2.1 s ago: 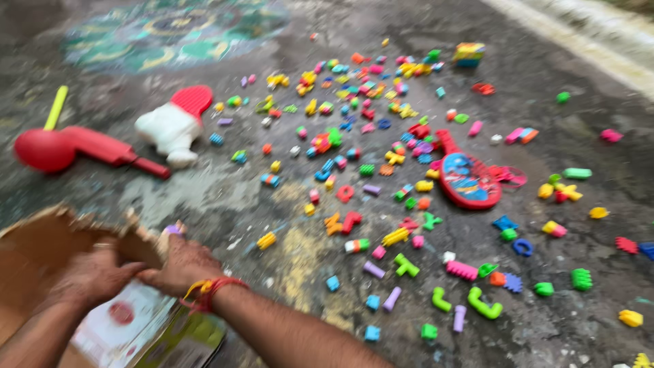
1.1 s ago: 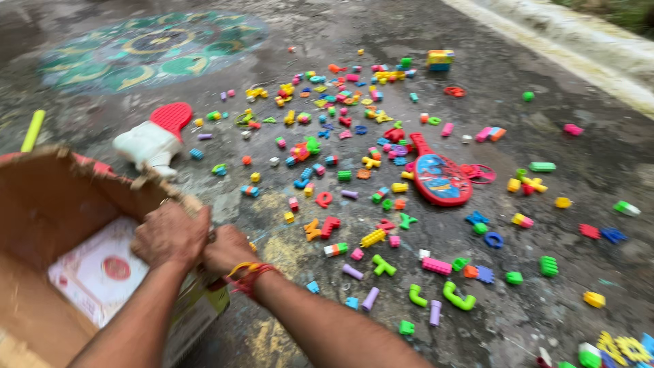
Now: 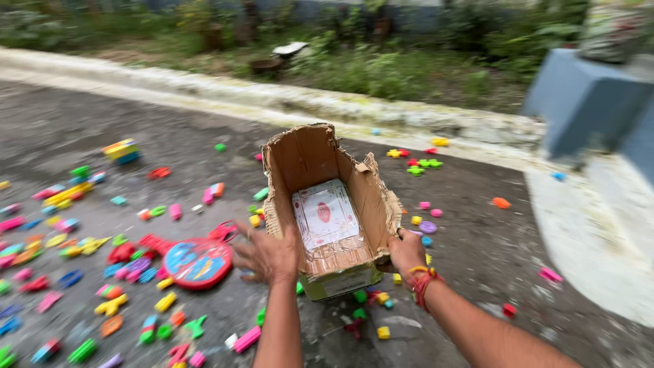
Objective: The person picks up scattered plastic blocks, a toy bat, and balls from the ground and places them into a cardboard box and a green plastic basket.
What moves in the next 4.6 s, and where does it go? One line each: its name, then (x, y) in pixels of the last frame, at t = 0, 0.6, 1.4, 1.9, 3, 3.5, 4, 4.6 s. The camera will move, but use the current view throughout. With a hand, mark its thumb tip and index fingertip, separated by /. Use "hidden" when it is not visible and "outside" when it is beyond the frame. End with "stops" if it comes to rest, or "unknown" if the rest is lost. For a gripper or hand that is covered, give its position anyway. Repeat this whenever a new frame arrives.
torn cardboard box: (327, 215) (380, 205) (506, 211) (531, 206) (565, 184) stops
small red block: (509, 309) (509, 309) (509, 309) (509, 309) (509, 309) (509, 309) (509, 309) (466, 266)
left hand: (285, 227)/(246, 219) (352, 224)/(348, 221) (447, 247)/(438, 241) (467, 229)/(448, 217) (483, 229)/(483, 222) (520, 283)/(546, 255) (474, 311)/(468, 304) (459, 265)/(457, 257)
right hand: (391, 239)/(389, 236) (440, 216)/(430, 225) (545, 261)/(526, 270) (524, 295)/(526, 289) (492, 223)/(488, 213) (517, 284)/(521, 255) (484, 313)/(480, 301) (469, 270)/(463, 261)

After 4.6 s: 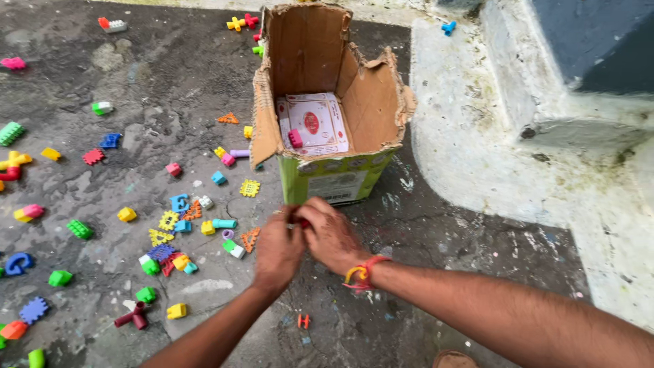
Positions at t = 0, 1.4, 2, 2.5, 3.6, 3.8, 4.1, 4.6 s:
small red block: (302, 222) (305, 128) stops
small orange-red toy piece: (304, 321) (304, 321) (304, 321) (297, 348) (272, 138) (274, 143) (278, 151) (278, 151)
left hand: (297, 222)/(298, 208) (295, 178)/(300, 156) (252, 281)/(240, 257) (284, 346)/(281, 328) (288, 141)/(295, 139) (256, 132)/(268, 123) (214, 190)/(220, 199) (237, 278)/(241, 259)
right hand: (306, 226)/(298, 216) (309, 180)/(298, 146) (252, 303)/(211, 270) (303, 363)/(308, 324) (289, 150)/(286, 124) (292, 160)/(282, 134) (236, 249)/(212, 234) (266, 285)/(255, 281)

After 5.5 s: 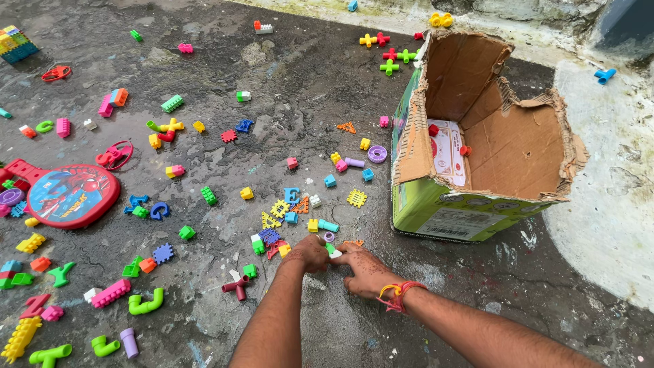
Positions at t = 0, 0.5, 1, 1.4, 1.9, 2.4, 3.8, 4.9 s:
torn cardboard box: (480, 140) (480, 140) (480, 140) (480, 140) (480, 140) (480, 140) (480, 140) (437, 100)
green and white block: (332, 250) (341, 244) (337, 236) (352, 240) (358, 245) (355, 249) hidden (359, 110)
left hand: (325, 256)/(326, 249) (333, 237)/(336, 237) (327, 219)/(330, 240) (331, 229)/(340, 228) (334, 231)/(338, 229) (334, 240)/(339, 226) (461, 165)/(458, 136) (388, 162)/(375, 144)
right hand: (349, 283)/(332, 262) (340, 252)/(342, 232) (350, 248)/(347, 232) (346, 242)/(343, 227) (344, 241)/(344, 224) (342, 240)/(340, 225) (468, 160)/(461, 179) (440, 192)/(417, 180)

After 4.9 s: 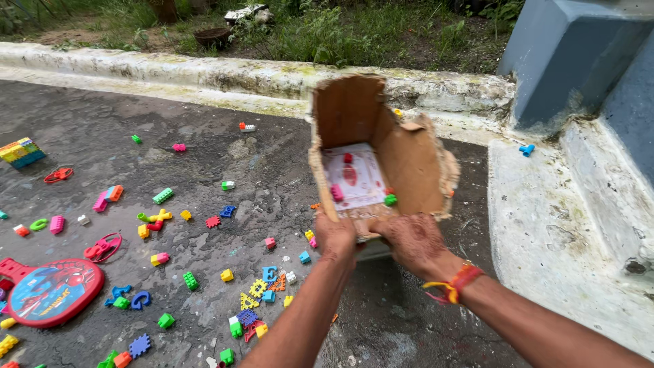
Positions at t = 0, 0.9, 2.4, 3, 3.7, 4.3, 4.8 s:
torn cardboard box: (380, 164) (310, 146) (303, 130) (306, 127) stops
left hand: (349, 217)/(337, 203) (290, 180)/(283, 185) (297, 158)/(271, 162) (306, 171)/(289, 166) (341, 213)/(337, 203) (316, 136)/(306, 144) (324, 236)/(326, 231)
right hand: (393, 237)/(373, 229) (337, 185)/(329, 175) (336, 149)/(326, 143) (333, 148)/(322, 131) (347, 213)/(341, 205) (330, 134)/(324, 127) (353, 222)/(345, 218)

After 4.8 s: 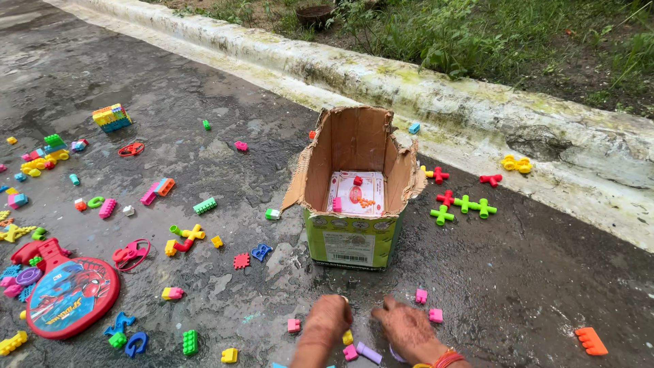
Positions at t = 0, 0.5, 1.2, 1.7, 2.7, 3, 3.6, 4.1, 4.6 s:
small yellow block: (347, 337) (351, 290) (359, 193) hidden hidden hidden hidden hidden hidden
left hand: (346, 325)/(350, 319) (348, 347)/(351, 335) (347, 191)/(348, 165) (309, 282)/(303, 270) outside unknown
right hand: (385, 328)/(377, 316) (387, 333)/(380, 324) (369, 203)/(363, 161) (339, 281)/(329, 262) outside unknown

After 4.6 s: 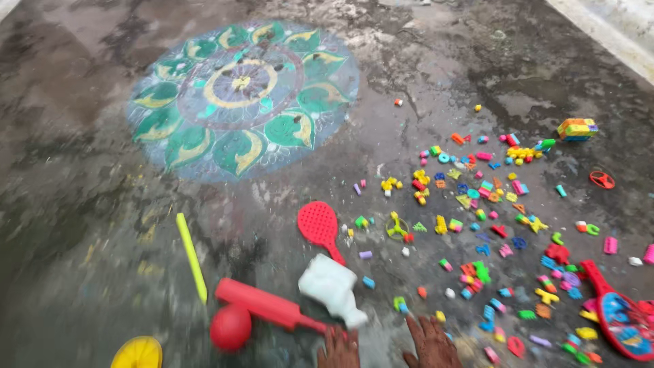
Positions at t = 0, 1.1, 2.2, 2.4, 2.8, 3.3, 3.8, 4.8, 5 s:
white toy cow: (330, 287) (322, 296) (352, 225) (351, 250) (362, 273) (373, 259) (383, 268) outside outside
left hand: (355, 342)/(354, 324) (310, 301)/(296, 294) (337, 241)/(330, 207) (332, 254)/(346, 220) (311, 286)/(347, 235) (351, 318)/(350, 233) (370, 297)/(357, 210) outside/(491, 337) outside
right hand: (407, 358)/(411, 319) (340, 344)/(361, 308) unknown

